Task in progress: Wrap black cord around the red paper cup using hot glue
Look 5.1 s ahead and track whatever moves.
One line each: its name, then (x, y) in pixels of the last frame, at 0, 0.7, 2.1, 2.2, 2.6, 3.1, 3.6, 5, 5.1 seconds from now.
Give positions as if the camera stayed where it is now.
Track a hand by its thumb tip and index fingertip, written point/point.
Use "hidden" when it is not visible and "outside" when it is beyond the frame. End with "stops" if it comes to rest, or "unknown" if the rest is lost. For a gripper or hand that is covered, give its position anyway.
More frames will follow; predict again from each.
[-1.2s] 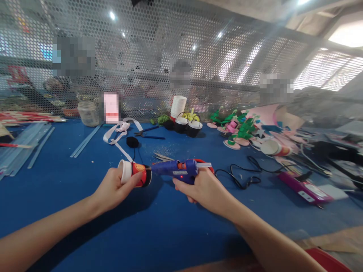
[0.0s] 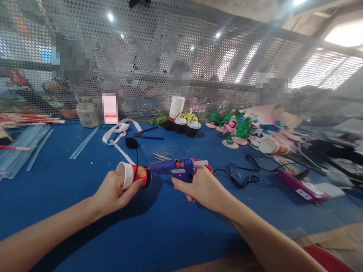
red paper cup: (134, 176) (134, 175) (132, 175) (132, 175) (136, 181) (136, 181) (140, 185) (133, 180) (129, 173)
blue hot glue gun: (178, 168) (177, 171) (181, 143) (178, 145) (182, 147) stops
left hand: (141, 181)/(130, 194) (140, 175)/(130, 189) (137, 172)/(127, 186) (138, 173)/(127, 186) (142, 184)/(136, 197) (143, 176)/(141, 182) (147, 184)/(143, 193) (137, 176)/(137, 187) (136, 170)/(134, 182)
right hand: (174, 179)/(178, 185) (174, 182)/(177, 187) (179, 142)/(185, 150) (177, 144)/(183, 150) (127, 167)/(134, 176) (151, 144)/(154, 152) (150, 148)/(154, 156) (141, 162)/(147, 171) (146, 153)/(151, 166)

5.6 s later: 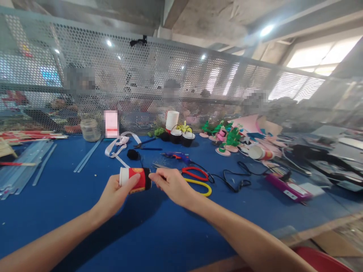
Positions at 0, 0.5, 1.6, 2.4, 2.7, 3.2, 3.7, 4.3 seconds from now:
red paper cup: (136, 179) (136, 180) (145, 189) (147, 195) (149, 200) (150, 206) (145, 200) (144, 191)
ball of black cord: (133, 155) (133, 155) (133, 155) (133, 155) (123, 157) (145, 166) (146, 138) (146, 138)
left hand: (142, 175)/(144, 182) (142, 174)/(144, 181) (153, 188)/(152, 193) (154, 190)/(151, 200) (158, 200)/(152, 212) (158, 203)/(149, 218) (154, 196)/(147, 213) (151, 187)/(139, 200)
right hand: (149, 174)/(159, 187) (156, 185)/(160, 184) (159, 183)/(149, 175) (174, 156)/(173, 153) (118, 167)/(122, 152) (140, 155)/(142, 164) (146, 145)/(145, 148) (176, 156)/(176, 154)

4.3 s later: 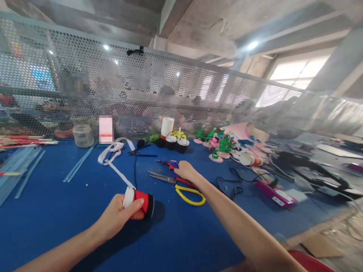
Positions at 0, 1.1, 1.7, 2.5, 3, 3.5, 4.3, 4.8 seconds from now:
red paper cup: (140, 204) (133, 196) stops
blue hot glue gun: (172, 164) (170, 193) (168, 197) (171, 195) (171, 190) (172, 191) (174, 189) (172, 195)
left hand: (147, 199)/(133, 214) (139, 187)/(136, 198) (138, 188)/(134, 200) (140, 192)/(134, 205) (141, 193)/(129, 207) (142, 196)/(132, 210) (142, 200)/(140, 209) (141, 191)/(138, 205)
right hand: (172, 164)/(171, 161) (165, 202)/(168, 206) (167, 204)/(171, 210) (168, 204)/(169, 208) (170, 200)/(176, 206) (170, 200)/(175, 207) (170, 199)/(176, 204) (170, 203)/(175, 210)

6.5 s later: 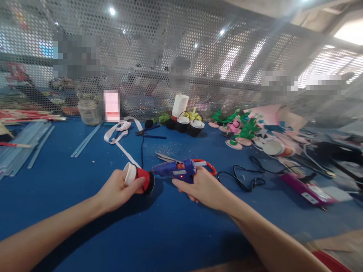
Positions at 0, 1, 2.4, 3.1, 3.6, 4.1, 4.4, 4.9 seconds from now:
red paper cup: (140, 179) (137, 172) (145, 180) (149, 161) stops
blue hot glue gun: (179, 170) (186, 155) hidden (206, 147) stops
left hand: (145, 181)/(141, 192) (143, 175)/(135, 187) (149, 188)/(142, 200) (158, 159)/(152, 167) (158, 162)/(152, 169) (159, 163)/(154, 168) (156, 164)/(151, 171) (155, 162)/(149, 172)
right hand: (174, 180)/(182, 188) (180, 166)/(183, 173) (170, 144)/(172, 150) (163, 128)/(166, 127) (165, 130)/(161, 129) (160, 137)/(156, 137) (157, 141)/(153, 141) (154, 147)/(151, 146)

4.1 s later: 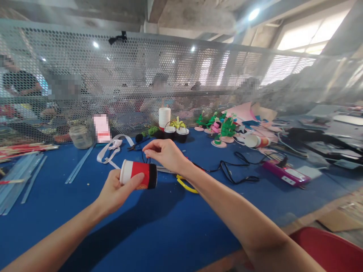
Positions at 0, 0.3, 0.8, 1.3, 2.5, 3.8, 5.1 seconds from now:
red paper cup: (140, 175) (139, 175) (139, 176) hidden (137, 194) (136, 195) (134, 192)
blue hot glue gun: (178, 155) (178, 155) (178, 155) (178, 155) (178, 155) (173, 146) (166, 181)
right hand: (146, 152)/(143, 152) (144, 156)/(141, 156) (142, 161)/(140, 161) (153, 156)/(156, 166) (149, 189)/(135, 180) (169, 158)/(170, 162) (167, 191)/(172, 195)

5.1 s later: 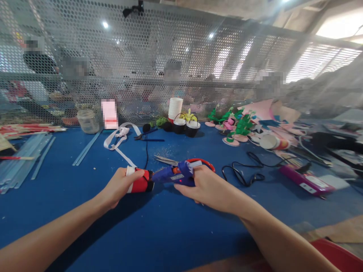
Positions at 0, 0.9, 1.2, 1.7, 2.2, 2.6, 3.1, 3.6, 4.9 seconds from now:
blue hot glue gun: (178, 173) (178, 168) (179, 171) (180, 168) (180, 168) (178, 174) (180, 165) stops
left hand: (147, 171)/(145, 180) (149, 174)/(142, 185) (150, 176)/(143, 186) (150, 179)/(139, 189) (149, 177)/(142, 187) (147, 174)/(145, 183) (149, 180)/(144, 190) (149, 183)/(143, 194) (149, 178)/(143, 188)
right hand: (176, 184)/(180, 188) (178, 180)/(182, 184) (178, 183)/(181, 185) (179, 180)/(183, 184) (179, 180)/(180, 182) (180, 184)/(186, 189) (179, 178)/(187, 186) (179, 177)/(191, 187) (180, 181)/(186, 186)

